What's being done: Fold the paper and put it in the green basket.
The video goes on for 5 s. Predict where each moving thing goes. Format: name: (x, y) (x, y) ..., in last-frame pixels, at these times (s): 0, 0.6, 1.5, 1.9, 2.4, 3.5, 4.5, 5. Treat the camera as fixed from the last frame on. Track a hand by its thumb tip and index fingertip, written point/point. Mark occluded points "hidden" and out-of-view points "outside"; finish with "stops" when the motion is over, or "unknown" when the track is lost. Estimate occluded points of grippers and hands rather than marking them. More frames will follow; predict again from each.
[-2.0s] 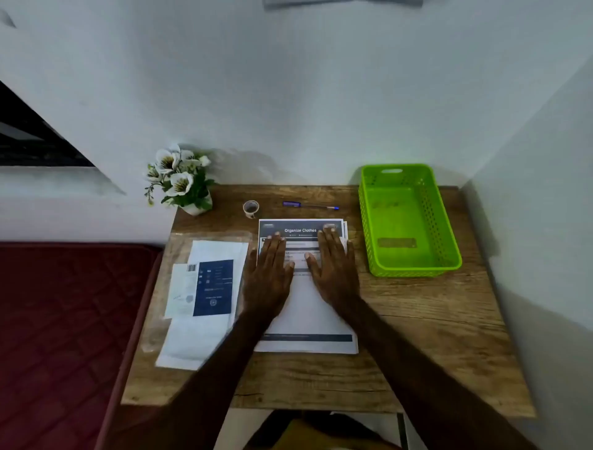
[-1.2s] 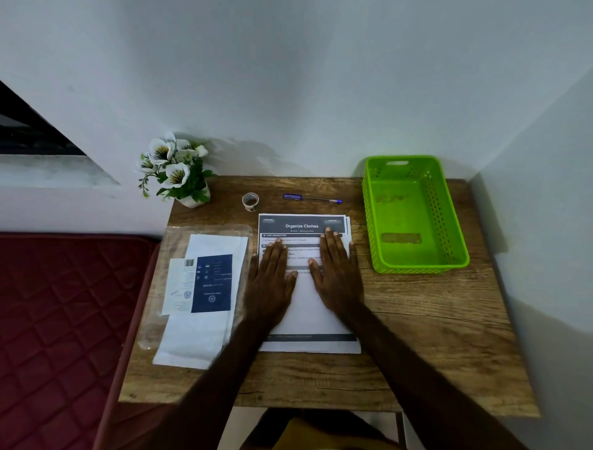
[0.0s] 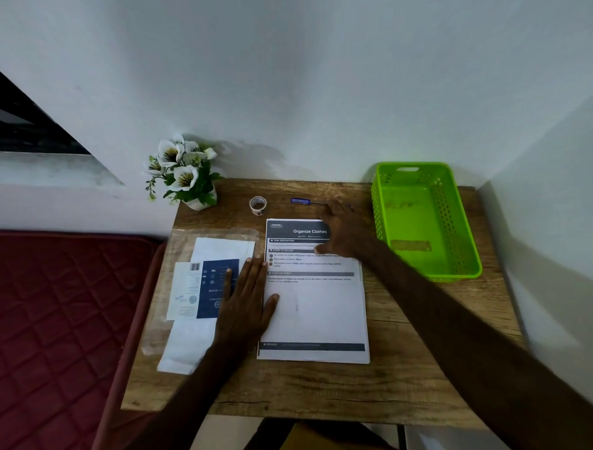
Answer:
left hand: (275, 293)/(262, 263) (275, 295)/(260, 263) (282, 276)/(273, 250) (283, 272)/(278, 245) (285, 272)/(277, 245) (283, 287)/(260, 247) stops
right hand: (314, 249)/(321, 207) (322, 240)/(324, 213) (329, 271)/(321, 253) (315, 267)/(312, 243) (300, 263)/(302, 242) (309, 267)/(320, 241) (311, 271)/(329, 241) (316, 258)/(314, 240)

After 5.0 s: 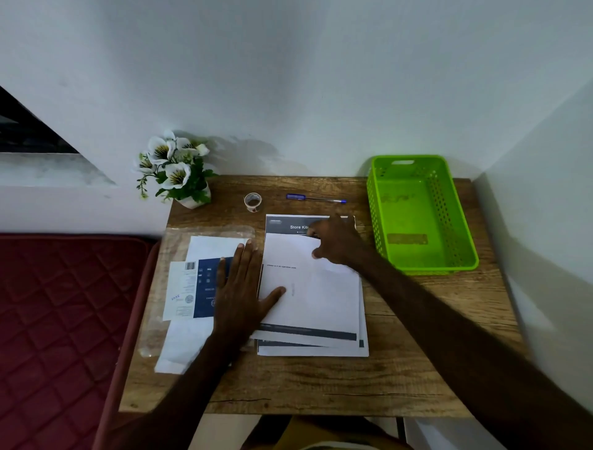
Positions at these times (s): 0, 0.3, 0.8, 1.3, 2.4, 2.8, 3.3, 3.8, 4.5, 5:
printed paper sheet titled Organize Clothes: (308, 288) (316, 276) (307, 279) (306, 280) (305, 279) (308, 279) (309, 279) (310, 279) (308, 274) (305, 265)
left hand: (281, 285)/(255, 248) (281, 275)/(262, 242) (277, 278)/(269, 249) (280, 288)/(275, 260) (280, 289)/(273, 260) (280, 290)/(273, 260) (281, 289)/(272, 260) (281, 289)/(273, 260) (280, 290)/(268, 258) (287, 285)/(278, 256)
right hand: (313, 254)/(310, 236) (310, 232)/(311, 226) (315, 263)/(311, 249) (317, 274)/(311, 257) (306, 267)/(309, 243) (323, 271)/(340, 247) (303, 268)/(316, 240) (302, 272)/(316, 244) (309, 248)/(310, 246) (319, 272)/(309, 258)

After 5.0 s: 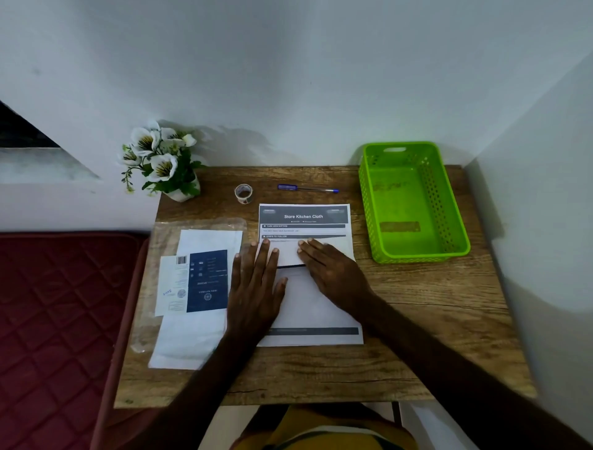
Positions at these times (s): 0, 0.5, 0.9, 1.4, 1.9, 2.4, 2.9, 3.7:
left hand: (281, 276)/(270, 248) (275, 280)/(269, 254) (273, 281)/(270, 257) (274, 280)/(270, 253) (275, 280)/(270, 254) (276, 281)/(270, 253) (247, 263)/(244, 239) (182, 256)/(177, 234)
right hand: (312, 262)/(302, 248) (308, 272)/(303, 254) (282, 268)/(277, 246) (309, 263)/(321, 236) (285, 270)/(284, 245) (315, 264)/(331, 236) (299, 277)/(294, 266) (202, 369)/(208, 346)

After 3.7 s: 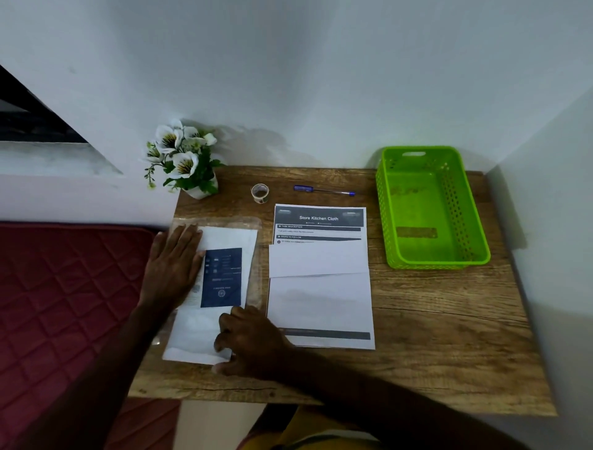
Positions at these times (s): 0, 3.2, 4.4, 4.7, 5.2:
long white envelope: hidden (247, 239) (250, 254) stops
left hand: (198, 252)/(195, 231) (206, 236)/(216, 273) (199, 247)/(185, 237) (277, 281)/(276, 272) (305, 289)/(282, 268)
right hand: (213, 363)/(221, 342) (296, 207)/(292, 212) (328, 261)/(328, 253) (349, 265)/(353, 248) (347, 261)/(354, 254)

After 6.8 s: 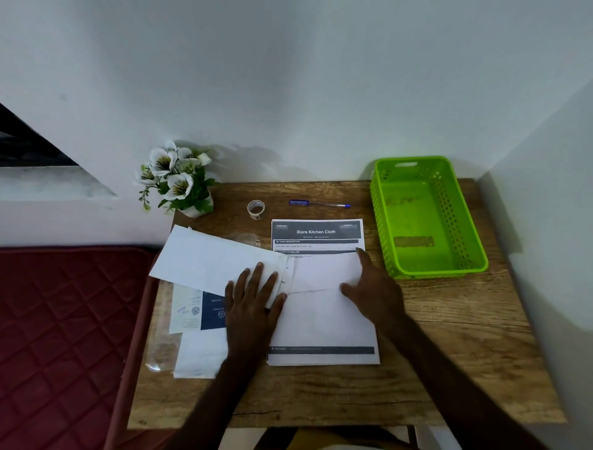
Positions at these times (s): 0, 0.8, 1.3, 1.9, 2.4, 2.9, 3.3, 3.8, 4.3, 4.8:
printed paper sheet titled Organize Clothes: (319, 273) (319, 276) (323, 285) (345, 289) (339, 296) (337, 297) (337, 296) (330, 288) (324, 288) (316, 297)
left hand: (281, 296)/(271, 272) (281, 296)/(272, 273) (282, 295)/(260, 269) (282, 300)/(257, 270) (281, 302)/(257, 271) (277, 305)/(252, 271) stops
right hand: (341, 283)/(361, 247) (342, 285)/(355, 249) (347, 285)/(354, 283) (385, 277)/(380, 284) (378, 286)/(373, 290) (374, 284)/(369, 288) (375, 280)/(369, 281) (367, 276)/(362, 272) (365, 278)/(359, 272) (347, 296)/(341, 295)

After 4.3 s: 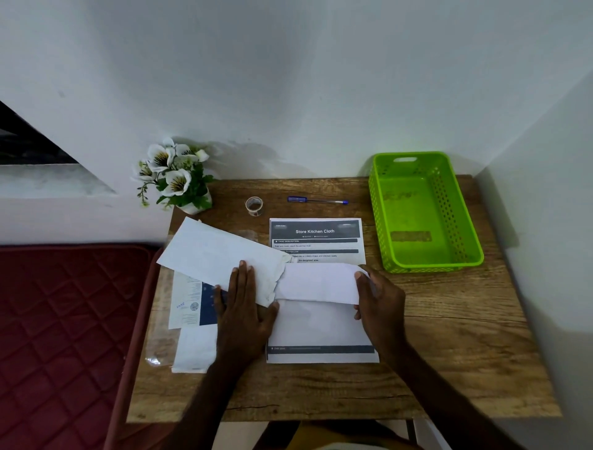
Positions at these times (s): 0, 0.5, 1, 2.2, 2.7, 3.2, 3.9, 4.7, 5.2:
printed paper sheet titled Organize Clothes: (320, 282) (313, 292) (294, 288) hidden hidden hidden hidden hidden hidden
long white envelope: (225, 260) (225, 259) (225, 260) (226, 260) (226, 259) (248, 263) (270, 266) (273, 266) (271, 260)
left hand: (275, 301)/(248, 267) (275, 302)/(249, 267) (275, 302)/(249, 267) (278, 301)/(252, 267) (280, 303)/(262, 270) (300, 305)/(289, 282) (307, 274)/(305, 262) (331, 251)/(330, 250) (326, 234)/(325, 239)
right hand: (362, 273)/(356, 267) (344, 291)/(338, 290) (333, 294)/(330, 298) (275, 280)/(273, 288) (284, 277)/(289, 290) (301, 276)/(307, 284) (325, 282)/(324, 278) (327, 278)/(335, 275) (328, 248)/(327, 257)

